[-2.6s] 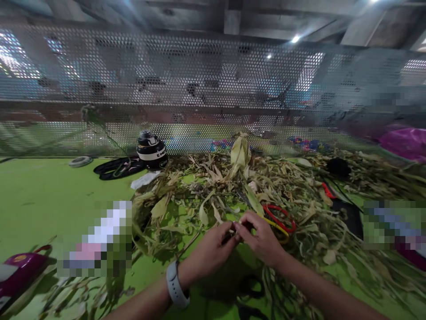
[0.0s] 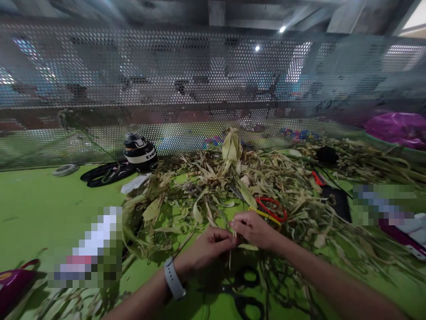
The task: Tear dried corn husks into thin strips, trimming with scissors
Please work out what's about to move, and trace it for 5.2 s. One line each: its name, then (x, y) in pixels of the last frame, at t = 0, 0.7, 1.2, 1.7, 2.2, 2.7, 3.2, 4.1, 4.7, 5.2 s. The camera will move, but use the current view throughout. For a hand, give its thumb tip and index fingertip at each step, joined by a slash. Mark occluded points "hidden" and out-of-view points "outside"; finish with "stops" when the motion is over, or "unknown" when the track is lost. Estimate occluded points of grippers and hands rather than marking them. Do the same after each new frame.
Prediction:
thin corn husk strip: (232, 242) (230, 233) (221, 216) (225, 225) (224, 213) (218, 213) (220, 217) (220, 222) (222, 233) (229, 238)
left hand: (239, 239)/(229, 256) (233, 226)/(233, 234) (221, 213)/(224, 211) (225, 217)/(228, 218) (223, 218)/(227, 215) (220, 213)/(221, 208) (222, 216)/(220, 211) (221, 216)/(220, 211) (229, 227)/(223, 228) (233, 231)/(233, 235)
right hand: (230, 224)/(243, 235) (229, 214)/(242, 224) (230, 213)/(239, 224) (229, 219)/(232, 226) (230, 214)/(234, 222) (223, 221)/(229, 234) (223, 231)/(231, 242) (223, 233)/(231, 245) (229, 219)/(240, 233) (233, 217)/(245, 231)

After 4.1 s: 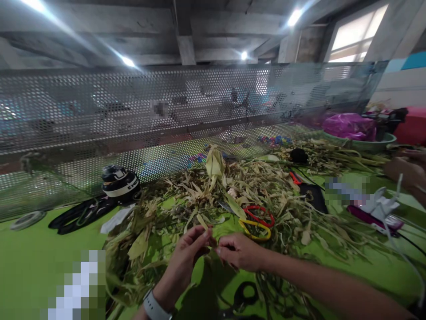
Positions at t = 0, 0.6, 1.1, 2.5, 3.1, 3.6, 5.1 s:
thin corn husk strip: (212, 240) (215, 252) (222, 255) (226, 250) (210, 229) (212, 232) (221, 244)
left hand: (211, 234)/(211, 229) (220, 244)/(215, 246) (224, 247)/(226, 251) (224, 247)/(227, 251) (212, 233)/(214, 226) (214, 234)/(216, 227) (226, 241)/(228, 243)
right hand: (216, 252)/(226, 262) (220, 236)/(232, 247) (223, 232)/(236, 243) (222, 229)/(236, 237) (215, 244)/(212, 250) (214, 247)/(220, 256) (222, 232)/(233, 246)

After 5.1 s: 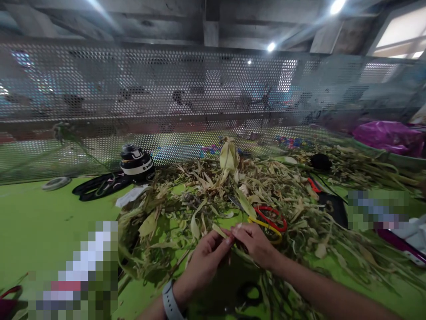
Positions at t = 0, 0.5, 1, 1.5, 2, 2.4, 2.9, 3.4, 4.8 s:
thin corn husk strip: (230, 240) (228, 236) (218, 234) (215, 241) (211, 245) (221, 253) (223, 258) hidden hidden
small pale husk leaf: (194, 226) (194, 226) (194, 226) (194, 226) (194, 226) (194, 226) (192, 190) (219, 208) hidden
long green corn husk: (246, 204) (246, 204) (246, 204) (246, 204) (246, 204) hidden hidden hidden (251, 191)
left hand: (237, 238)/(237, 241) (234, 233)/(234, 238) (229, 231)/(227, 238) (222, 242)/(223, 241) (215, 238)/(217, 242) (221, 247)/(223, 252) (223, 252)/(226, 252) (228, 269)/(231, 263) (215, 194)/(215, 190)
right hand: (232, 228)/(242, 245) (238, 223)/(243, 240) (248, 208)/(254, 224) (226, 242)/(235, 257) (224, 249)/(236, 263) (230, 207)/(232, 214) (205, 189)/(203, 192) (224, 215)/(227, 215) (254, 196)/(252, 202)

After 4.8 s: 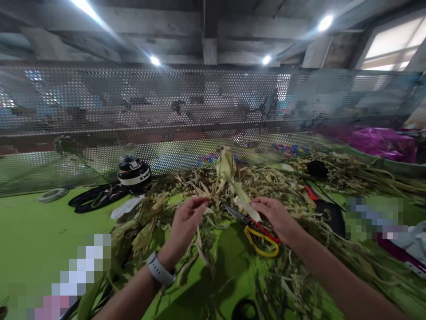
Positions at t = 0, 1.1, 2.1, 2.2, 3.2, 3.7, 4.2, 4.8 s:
long green corn husk: (245, 201) (240, 228) hidden hidden (249, 230) (249, 230) (246, 231) (250, 219)
left hand: (208, 205)/(209, 201) (240, 233)/(233, 244) (184, 200)/(181, 205) (182, 198)/(178, 205) (245, 236)/(245, 243) (246, 240)/(250, 245) (249, 241)/(248, 253) (242, 244)/(247, 255)
right hand: (248, 205)/(247, 212) (241, 223)/(243, 232) (287, 186)/(291, 196) (289, 186)/(293, 195) (249, 214)/(249, 221) (248, 217)/(248, 223) (242, 228)/(244, 231) (250, 222)/(250, 224)

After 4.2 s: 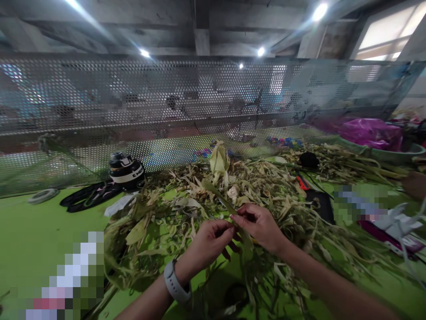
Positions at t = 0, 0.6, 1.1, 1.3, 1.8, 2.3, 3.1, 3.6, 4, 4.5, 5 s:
long green corn husk: (237, 220) (241, 208) (249, 208) (237, 217) (224, 239) (215, 234) (193, 224) (141, 198) (152, 202) (185, 220) (201, 234)
red and yellow scissors: (252, 231) (252, 231) (252, 231) (252, 231) (252, 231) (252, 231) (240, 218) (244, 218) (249, 213) hidden hidden
left hand: (239, 229)/(239, 240) (234, 233)/(238, 243) (221, 204)/(221, 213) (237, 213)/(238, 208) (224, 203)/(223, 199) (166, 181)/(168, 175) (200, 217)/(197, 227) (147, 192)/(150, 195) (158, 196)/(160, 200) (191, 210)/(190, 220) (197, 222)/(195, 206)
right hand: (233, 217)/(236, 220) (240, 212)/(241, 213) (249, 198)/(255, 209) (236, 213)/(241, 223) (225, 240)/(229, 247) (227, 239)/(239, 248) (247, 225)/(246, 224) (261, 225)/(254, 213) (268, 216)/(259, 203) unknown

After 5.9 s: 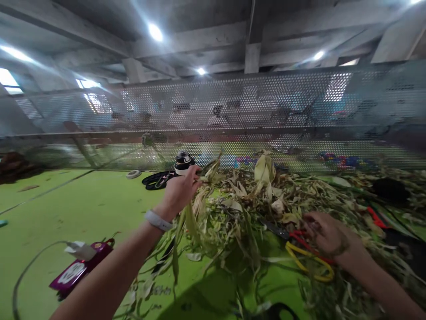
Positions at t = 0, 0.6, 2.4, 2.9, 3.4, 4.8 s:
bundle of corn husks: (194, 200) (248, 204) (252, 209) (214, 207) stops
broad pale corn husk: hidden (271, 188) (324, 204) (281, 221) (275, 222) (261, 223)
left hand: (200, 182)/(201, 174) (251, 214)/(248, 195) (258, 203)/(248, 202) (267, 207)/(267, 195) (277, 218)/(270, 221) (254, 204)/(250, 216)
right hand: (305, 223)/(302, 223) (264, 197)/(262, 197) (335, 179)/(330, 178) (280, 192)/(280, 195) (285, 187)/(282, 194) (259, 208)/(256, 206)

